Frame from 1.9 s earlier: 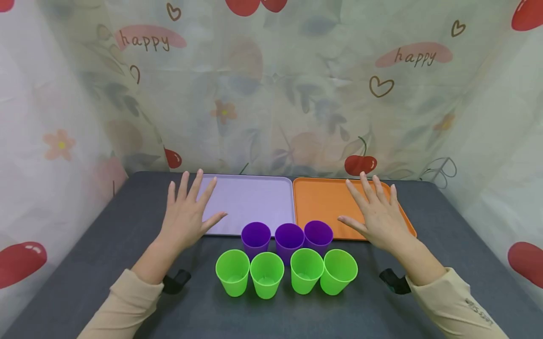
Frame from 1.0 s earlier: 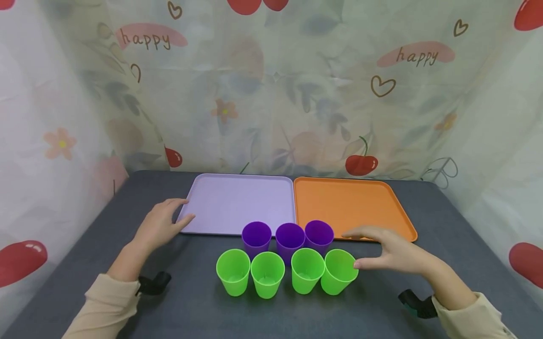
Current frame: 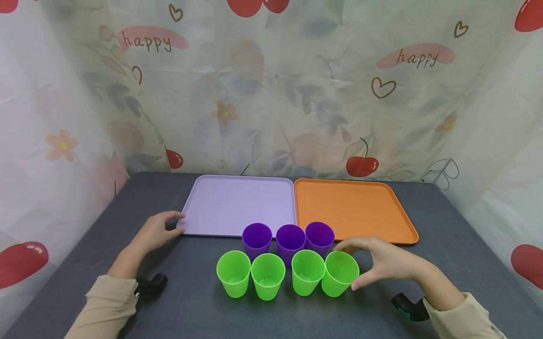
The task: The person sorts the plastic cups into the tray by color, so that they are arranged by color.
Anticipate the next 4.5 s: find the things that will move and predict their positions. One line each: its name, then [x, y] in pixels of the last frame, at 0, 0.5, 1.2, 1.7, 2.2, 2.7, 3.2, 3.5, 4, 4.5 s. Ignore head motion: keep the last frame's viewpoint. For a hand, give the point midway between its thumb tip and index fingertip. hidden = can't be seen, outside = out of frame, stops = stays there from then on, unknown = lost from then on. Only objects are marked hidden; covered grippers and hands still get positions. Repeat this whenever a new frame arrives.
green plastic cup: [340, 273] [343, 270] [351, 256] [354, 238] [342, 215] [318, 197] [292, 190] [282, 188] [253, 190] [229, 193]
right hand: [340, 264] [343, 261] [351, 250] [356, 234] [344, 211] [320, 193] [293, 186] [282, 184] [254, 186] [231, 189]

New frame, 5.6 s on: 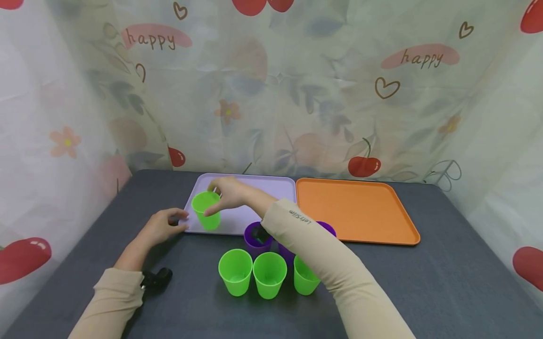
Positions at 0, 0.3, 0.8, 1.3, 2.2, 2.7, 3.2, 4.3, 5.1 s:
green plastic cup: [305, 278] [305, 278] [305, 278] [305, 278] [305, 278] [305, 278] [305, 278] [309, 271] [315, 265]
right hand: [210, 203] [211, 205] [208, 202] [209, 196] [255, 197] [297, 218] [311, 247] [307, 262] [314, 254]

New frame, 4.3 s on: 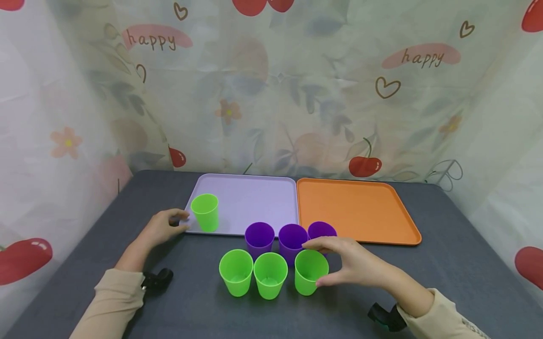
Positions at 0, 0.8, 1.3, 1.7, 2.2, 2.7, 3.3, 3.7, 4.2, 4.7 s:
green plastic cup: [311, 271] [316, 264] [320, 249] [318, 234] [309, 214] [296, 200] [280, 189] [268, 191] [255, 196] [244, 202]
right hand: [308, 262] [315, 254] [320, 237] [319, 222] [310, 203] [296, 192] [278, 181] [267, 181] [251, 187] [240, 192]

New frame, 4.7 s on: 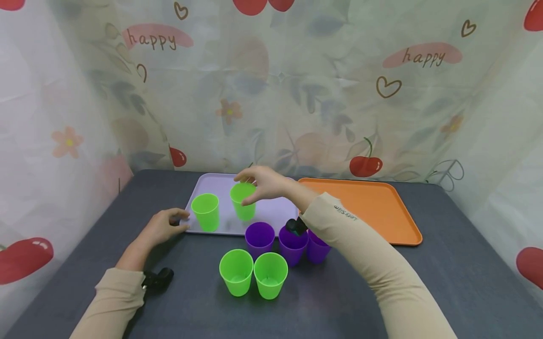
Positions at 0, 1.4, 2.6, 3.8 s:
green plastic cup: [244, 202] [233, 213] stops
right hand: [240, 192] [231, 204] [259, 196] [276, 257]

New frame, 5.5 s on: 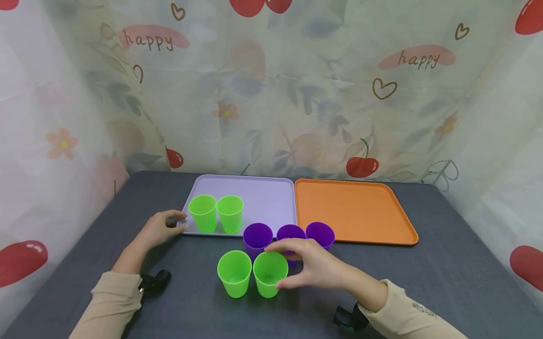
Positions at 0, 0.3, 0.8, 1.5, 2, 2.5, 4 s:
green plastic cup: [270, 273] [272, 268] [276, 256] [287, 235] [291, 214] [286, 199] [265, 202]
right hand: [271, 265] [273, 259] [278, 247] [290, 226] [294, 206] [288, 191] [264, 193]

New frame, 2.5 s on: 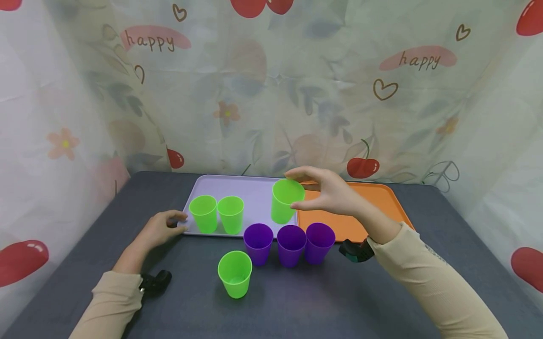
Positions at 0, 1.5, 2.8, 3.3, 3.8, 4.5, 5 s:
green plastic cup: [287, 200] [266, 202] [259, 210] stops
right hand: [288, 191] [264, 194] [259, 202] [259, 203] [261, 188] [267, 209] [259, 239]

